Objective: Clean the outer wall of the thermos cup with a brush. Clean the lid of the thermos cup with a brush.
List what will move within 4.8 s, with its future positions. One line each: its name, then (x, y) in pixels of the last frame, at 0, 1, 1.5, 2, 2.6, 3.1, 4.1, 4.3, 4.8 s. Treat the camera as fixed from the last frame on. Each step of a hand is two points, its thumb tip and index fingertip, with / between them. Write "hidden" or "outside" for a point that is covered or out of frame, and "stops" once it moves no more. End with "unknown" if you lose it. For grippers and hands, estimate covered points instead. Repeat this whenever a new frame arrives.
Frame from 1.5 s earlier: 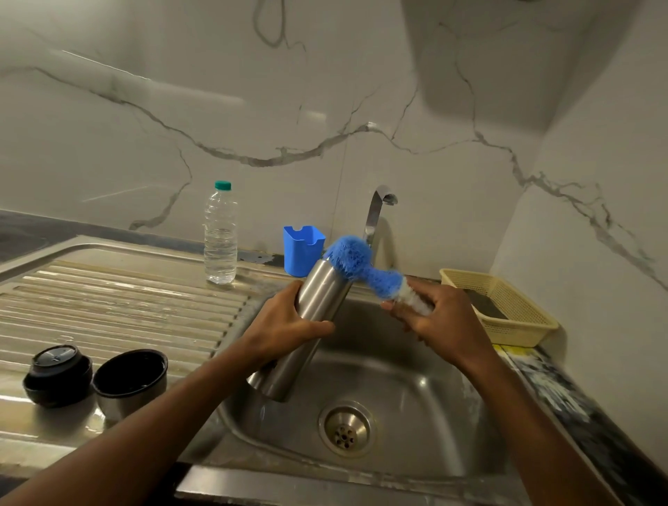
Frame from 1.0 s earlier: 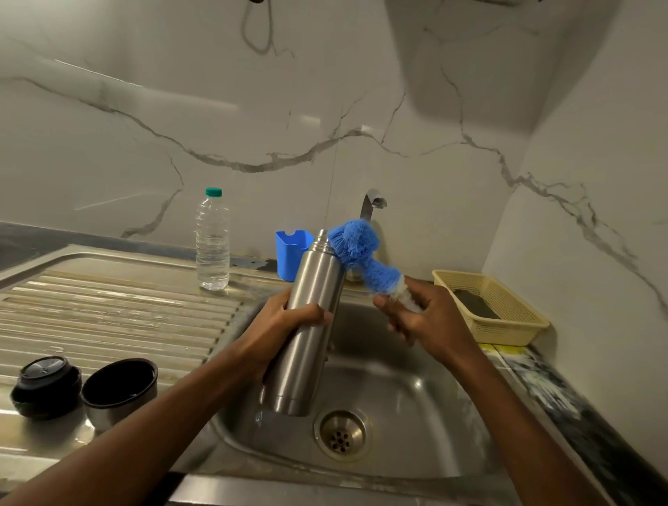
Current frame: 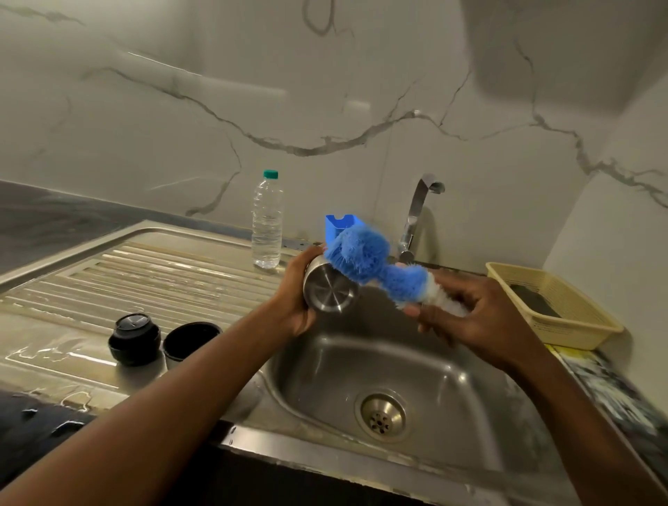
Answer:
steel thermos flask: (328, 286) (316, 285) (315, 276) (332, 279) (318, 270) (247, 198) (63, 247) (63, 261) (61, 266)
blue and white bottle brush: (407, 283) (393, 290) (390, 296) (377, 317) (395, 307) (396, 300) (309, 305) (305, 308) (310, 310)
left hand: (325, 246)/(338, 260) (329, 251)/(336, 268) (328, 249)/(340, 264) (332, 260)/(347, 271) (319, 244)/(330, 262) (234, 166)/(244, 175) (92, 277)/(32, 218) (93, 291)/(32, 232) (94, 309)/outside
right hand: (410, 313)/(402, 274) (407, 311)/(396, 266) (404, 315)/(393, 269) (396, 333)/(379, 287) (407, 327)/(395, 282) (402, 321)/(398, 278) (315, 331)/(317, 289) (309, 334)/(309, 290) (314, 335)/(316, 288)

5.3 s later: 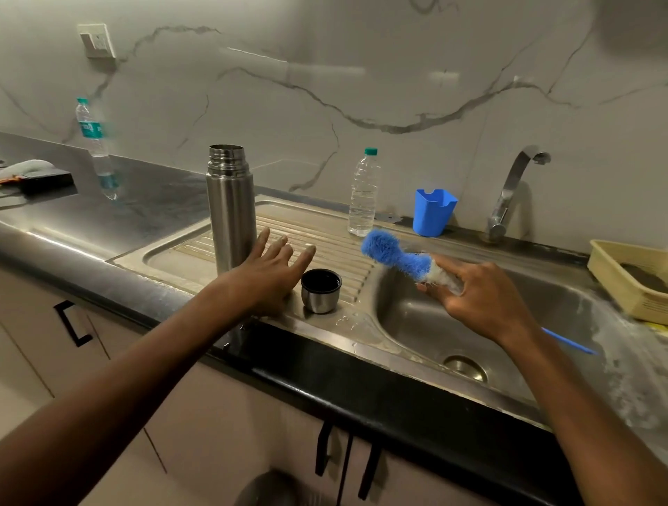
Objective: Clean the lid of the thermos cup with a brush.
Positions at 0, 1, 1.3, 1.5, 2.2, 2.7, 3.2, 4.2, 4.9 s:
blue and white bottle brush: (417, 266) (487, 223) (540, 224) (532, 244) (509, 252) (513, 257) (515, 256) (511, 255) (507, 255)
black thermos stopper lid: (319, 262) (427, 222) (467, 233) (455, 248) (454, 235) stops
left hand: (281, 297)/(312, 240) (453, 237)/(420, 205) (483, 251)/(463, 231) (469, 247)/(453, 240) (457, 237)/(454, 223) (456, 240)/(456, 226) (453, 240)/(457, 226) (449, 238)/(453, 233) (455, 235)/(455, 230)
right hand: (421, 288)/(423, 250) (480, 237)/(496, 215) (534, 241)/(537, 241) (525, 256)/(528, 262) (507, 263)/(507, 268) (508, 268)/(510, 273) (512, 269)/(511, 271) (503, 269)/(507, 274) (502, 271)/(503, 274)

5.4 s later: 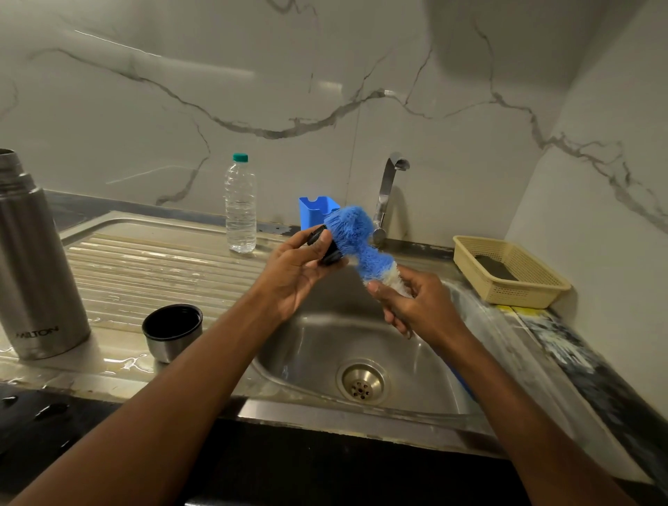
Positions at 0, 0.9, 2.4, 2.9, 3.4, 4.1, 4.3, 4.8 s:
left hand: (327, 238)/(335, 235) (327, 243)/(332, 238) (322, 256)/(332, 241) (328, 236)/(336, 235) (322, 240)/(327, 232) (321, 240)/(330, 236) (320, 238)/(329, 234) (326, 238)/(335, 234)

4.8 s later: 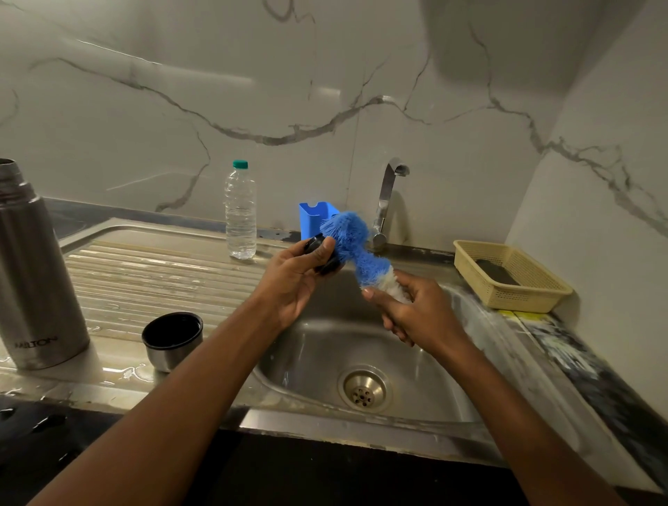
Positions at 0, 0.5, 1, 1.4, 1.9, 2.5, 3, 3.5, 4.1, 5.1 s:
blue and white bottle brush: (373, 270) (381, 266) (377, 270) (377, 268) (376, 266) (380, 264) (376, 269) (379, 269) (391, 260) (383, 265)
black thermos stopper lid: (324, 255) (325, 244) (323, 249) (326, 249) (324, 250) (326, 246) (313, 249) (317, 251) (338, 246) (330, 250)
left hand: (327, 245)/(336, 240) (324, 243)/(332, 233) (325, 245)/(330, 234) (322, 242)/(330, 237) (328, 243)/(336, 237) (320, 235)/(334, 239) (304, 224)/(322, 230) (309, 228)/(330, 234) (332, 244)/(340, 238) (330, 248)/(335, 235)
right hand: (368, 286)/(372, 289) (375, 282)/(379, 287) (374, 288)/(376, 291) (374, 286)/(378, 290) (372, 284)/(374, 286) (376, 283)/(379, 285) (372, 290)/(372, 275) (375, 290)/(376, 278) (386, 279)/(389, 284) (379, 279)/(382, 282)

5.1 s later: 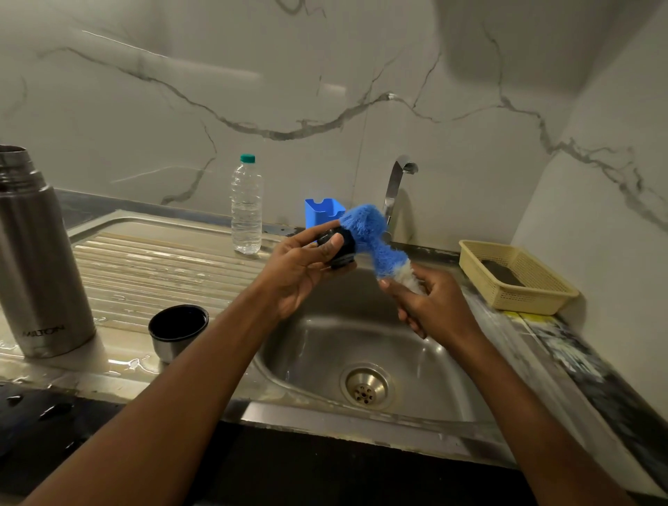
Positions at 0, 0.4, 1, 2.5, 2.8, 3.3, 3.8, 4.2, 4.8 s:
blue and white bottle brush: (390, 262) (391, 261) (394, 261) (373, 260) (382, 260) (376, 260) (379, 259) (387, 267) (376, 274)
black thermos stopper lid: (337, 246) (338, 246) (340, 244) (319, 241) (335, 250) (328, 246) (320, 244) (330, 256) (322, 257)
left hand: (338, 244)/(342, 231) (337, 245)/(343, 236) (336, 245)/(342, 234) (330, 240)/(317, 229) (345, 249)/(334, 237) (322, 225)/(331, 237) (336, 255)/(320, 229) (334, 275)/(329, 238) (330, 278)/(322, 239)
right hand: (386, 277)/(389, 280) (385, 278)/(390, 282) (389, 277)/(391, 283) (368, 280)/(374, 253) (376, 278)/(382, 248) (372, 280)/(379, 244) (377, 279)/(380, 258) (384, 280)/(384, 276) (373, 289)/(375, 288)

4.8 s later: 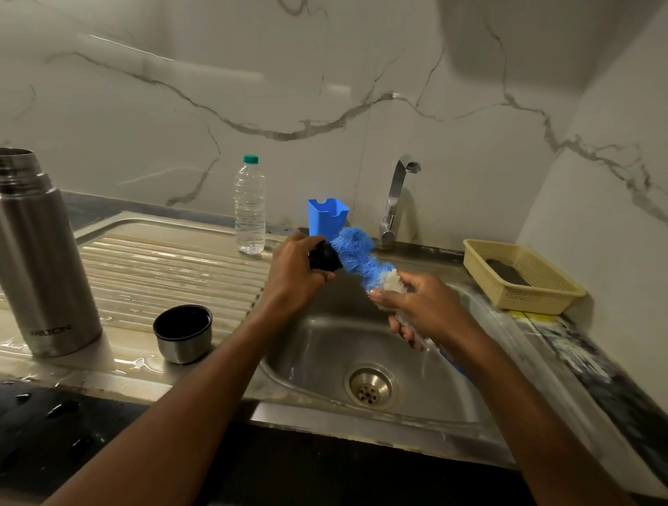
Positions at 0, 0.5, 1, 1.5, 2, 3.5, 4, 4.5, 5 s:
blue and white bottle brush: (378, 273) (392, 265) (402, 262) (390, 257) (382, 255) (391, 260) (391, 264) (385, 270) (384, 268)
black thermos stopper lid: (325, 257) (347, 264) (358, 252) (339, 240) (337, 237) (342, 255) (337, 255) (326, 253) (331, 257)
left hand: (333, 278)/(325, 239) (341, 284)/(347, 242) (344, 257)/(359, 248) (330, 242)/(341, 241) (334, 245)/(345, 239) (345, 278)/(346, 248) (339, 276)/(343, 246) (335, 272)/(337, 243) (339, 276)/(344, 246)
right hand: (376, 288)/(377, 288) (388, 277)/(390, 281) (408, 273)/(406, 285) (396, 264)/(397, 279) (393, 262)/(382, 270) (387, 275)/(388, 275) (388, 279)/(388, 275) (386, 284)/(385, 282) (385, 283)/(385, 280)

